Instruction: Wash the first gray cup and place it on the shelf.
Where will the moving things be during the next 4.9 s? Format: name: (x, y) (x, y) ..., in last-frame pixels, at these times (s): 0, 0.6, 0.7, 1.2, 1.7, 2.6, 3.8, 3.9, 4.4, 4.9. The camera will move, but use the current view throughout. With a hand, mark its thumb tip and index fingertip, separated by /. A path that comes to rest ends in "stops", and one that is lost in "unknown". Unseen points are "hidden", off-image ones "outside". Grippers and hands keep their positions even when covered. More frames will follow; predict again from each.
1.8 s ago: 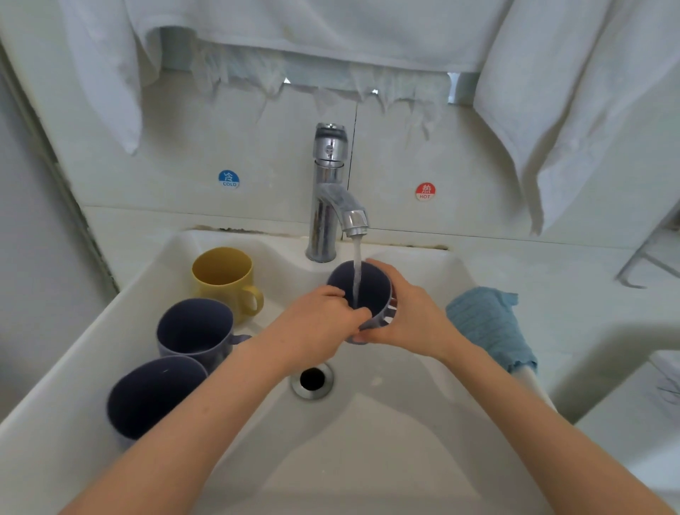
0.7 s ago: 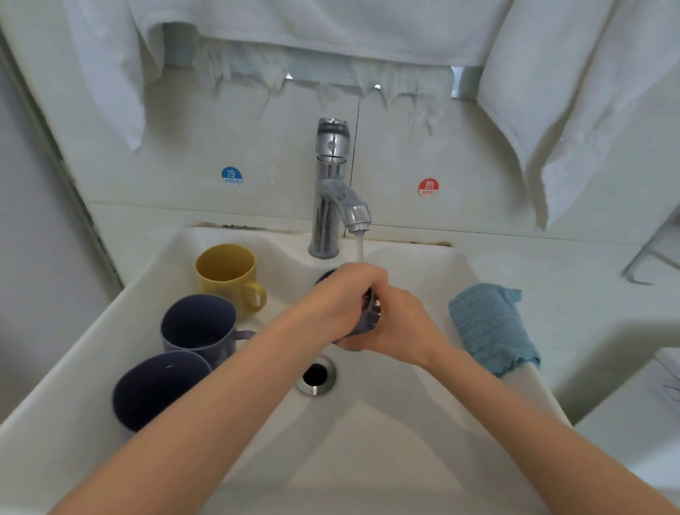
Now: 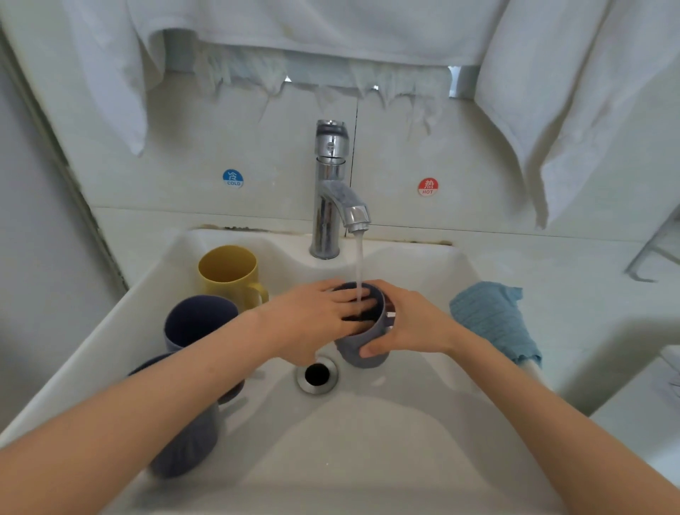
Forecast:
gray-purple cup: (361, 326) (361, 315) (361, 315) (360, 312) (363, 313) (364, 323) (337, 303) (343, 301) (357, 296) (358, 306)
left hand: (330, 339)/(382, 320) (354, 351)/(364, 346) (351, 360)/(367, 352) (358, 346)/(355, 348) (339, 340)/(364, 332) (320, 302)/(320, 270) (329, 289)/(312, 293) (342, 302)/(311, 282) (377, 331)/(343, 261) (349, 227)/(319, 161)
right hand: (358, 355)/(350, 290) (359, 350)/(356, 281) (359, 351)/(356, 282) (356, 349)/(356, 281) (359, 341)/(361, 278) (360, 346)/(361, 286) (376, 290)/(366, 269) (368, 275)/(361, 276) (366, 274)/(365, 259) (350, 311)/(365, 259)

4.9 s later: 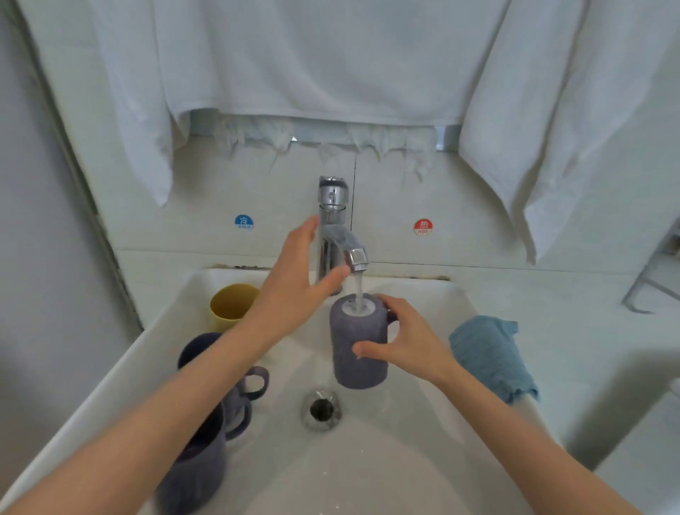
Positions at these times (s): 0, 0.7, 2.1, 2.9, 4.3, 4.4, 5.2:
gray-purple cup: (359, 341) (360, 335) (359, 363) (378, 375) (343, 327) (337, 322) (349, 343)
blue cloth: (493, 357) (493, 357) (493, 357) (493, 357) (429, 336) (422, 343) (392, 356)
left hand: (349, 269)/(321, 210) (330, 236)/(338, 181) (367, 388)/(337, 337) (376, 356)/(357, 310) (319, 310)/(327, 309) (315, 307)/(325, 307) (330, 312)/(332, 322)
right hand: (351, 347)/(365, 296) (353, 343)/(369, 291) (352, 366)/(359, 318) (368, 345)/(366, 322) (404, 320)/(400, 306) (394, 325)/(390, 313) (368, 389)/(350, 345)

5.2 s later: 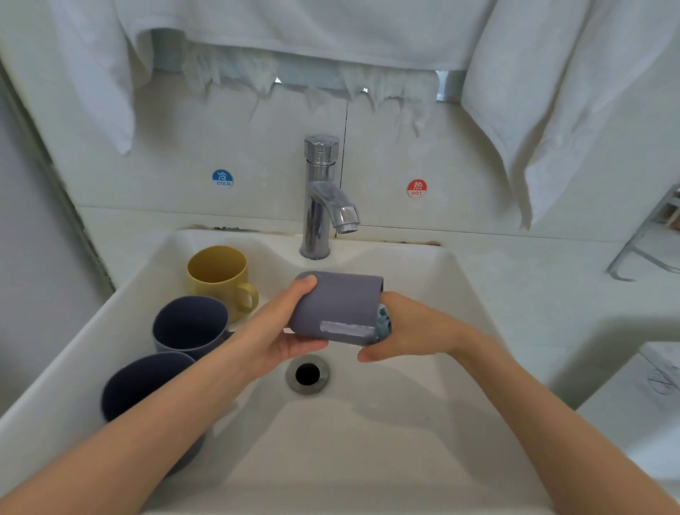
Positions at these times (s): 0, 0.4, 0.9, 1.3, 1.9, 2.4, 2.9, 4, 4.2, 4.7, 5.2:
gray-purple cup: (337, 307) (361, 305) (350, 300) (363, 292) (363, 295) (350, 299) (353, 306) (349, 298) (352, 301) (371, 306) (380, 311)
blue cloth: (382, 321) (409, 340) (406, 304) (419, 292) (420, 306) (399, 304) (402, 298) (401, 303) (405, 307) (420, 296) (432, 299)
left hand: (317, 275)/(319, 286) (340, 300)/(332, 274) (326, 273)/(336, 273) (353, 320)/(334, 248) (358, 332)/(341, 258) (316, 268)/(337, 279) (329, 322)/(328, 271) (315, 270)/(339, 286) (322, 275)/(337, 284) (358, 351)/(340, 282) (366, 345)/(356, 301)
right hand: (356, 353)/(338, 309) (359, 326)/(345, 290) (367, 340)/(340, 291) (366, 312)/(355, 286) (375, 282)/(357, 279) (354, 335)/(351, 304) (363, 326)/(350, 300) (364, 329)/(353, 301) (372, 334)/(353, 298) (382, 318)/(363, 293) (401, 337)/(387, 308)

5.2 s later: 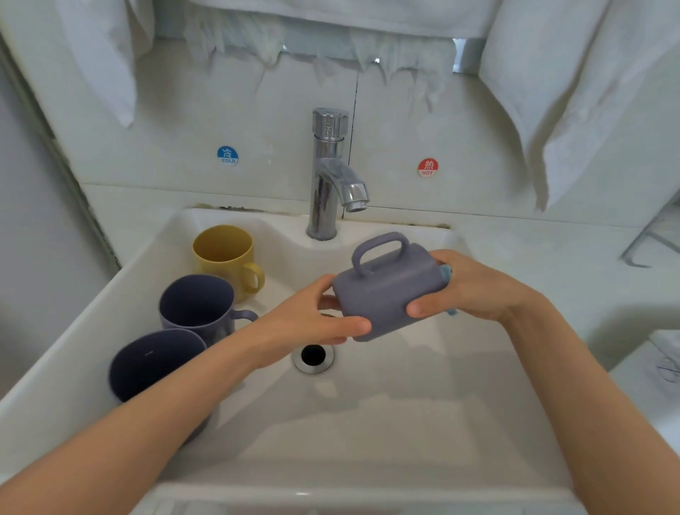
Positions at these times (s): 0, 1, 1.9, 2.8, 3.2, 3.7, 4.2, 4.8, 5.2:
gray-purple cup: (389, 291) (357, 316) (369, 310) (347, 291) (336, 285) (353, 276) (368, 321) (345, 290) (345, 287)
blue cloth: (445, 277) (369, 276) (399, 246) (386, 274) (373, 277) (419, 271) (406, 276) (334, 288) (367, 260)
left hand: (374, 324)/(364, 281) (357, 321)/(331, 292) (362, 310)/(340, 285) (358, 294)/(320, 276) (344, 287)/(310, 270) (351, 292)/(319, 270) (351, 281)/(336, 268) (315, 273)/(332, 278) (311, 295)/(328, 279)
right hand: (410, 318)/(396, 288) (365, 294)/(345, 246) (402, 238)/(401, 244) (378, 284)/(364, 253) (379, 285)/(347, 268) (392, 257)/(387, 246) (382, 286)/(375, 273) (322, 298)/(314, 260) (353, 256)/(357, 228)

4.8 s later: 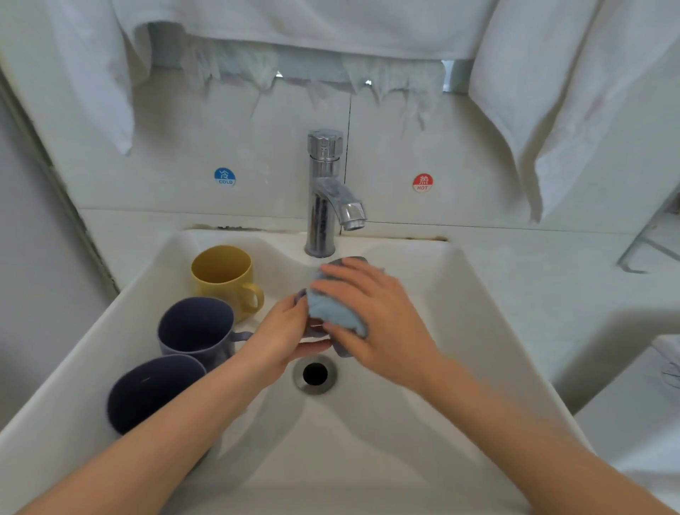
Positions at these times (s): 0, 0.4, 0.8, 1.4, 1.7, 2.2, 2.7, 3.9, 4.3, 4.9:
gray-purple cup: (345, 308) (345, 305) (333, 306) (349, 300) (334, 312) (364, 336) (368, 333) (326, 310) (351, 315) (352, 317)
blue cloth: (335, 308) (367, 278) (347, 282) (384, 263) (340, 283) (360, 278) (369, 273) (342, 292) (379, 269) (382, 265)
left hand: (315, 292)/(332, 296) (311, 315)/(328, 297) (312, 311)/(330, 298) (306, 316)/(325, 298) (310, 313)/(328, 298) (321, 341)/(346, 328) (324, 343)/(351, 330) (323, 284)/(330, 290) (342, 298)/(344, 303) (337, 294)/(353, 311)
right hand: (323, 318)/(314, 280) (353, 275)/(355, 246) (331, 303)/(335, 246) (377, 266)/(374, 231) (327, 303)/(317, 269) (353, 284)/(339, 252) (359, 277)/(344, 251) (337, 303)/(324, 264) (370, 276)/(369, 237) (376, 271)/(361, 243)

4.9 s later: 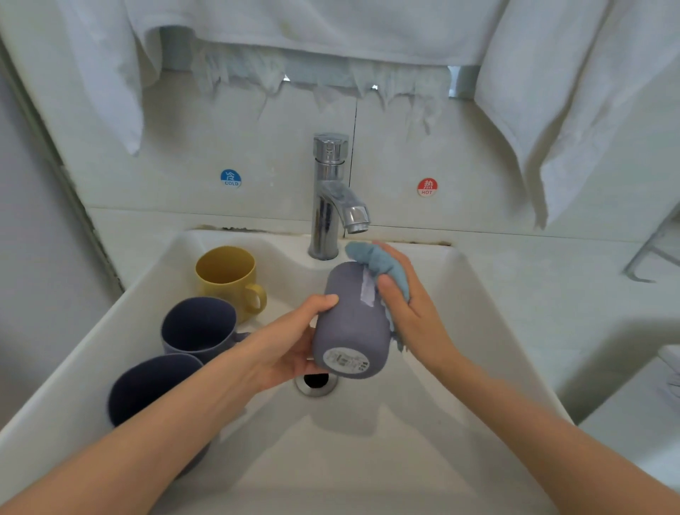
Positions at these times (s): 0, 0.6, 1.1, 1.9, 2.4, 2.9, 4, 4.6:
gray-purple cup: (354, 320) (357, 336) (342, 313) (323, 316) (331, 321) (350, 310) (338, 309) (342, 307)
blue cloth: (385, 269) (378, 280) (374, 278) (327, 300) (337, 286) (390, 268) (398, 294) (387, 274)
left hand: (339, 297)/(355, 314) (377, 330)/(350, 305) (342, 291)/(359, 298) (308, 272)/(346, 291) (321, 280)/(351, 302) (337, 291)/(365, 301) (356, 306)/(310, 280) (349, 307)/(322, 278)
right hand: (378, 274)/(364, 246) (364, 281)/(364, 270) (371, 280)/(365, 238) (330, 320)/(312, 280) (339, 304)/(321, 263) (384, 263)/(375, 261) (415, 259)/(375, 270) (374, 277)/(377, 256)

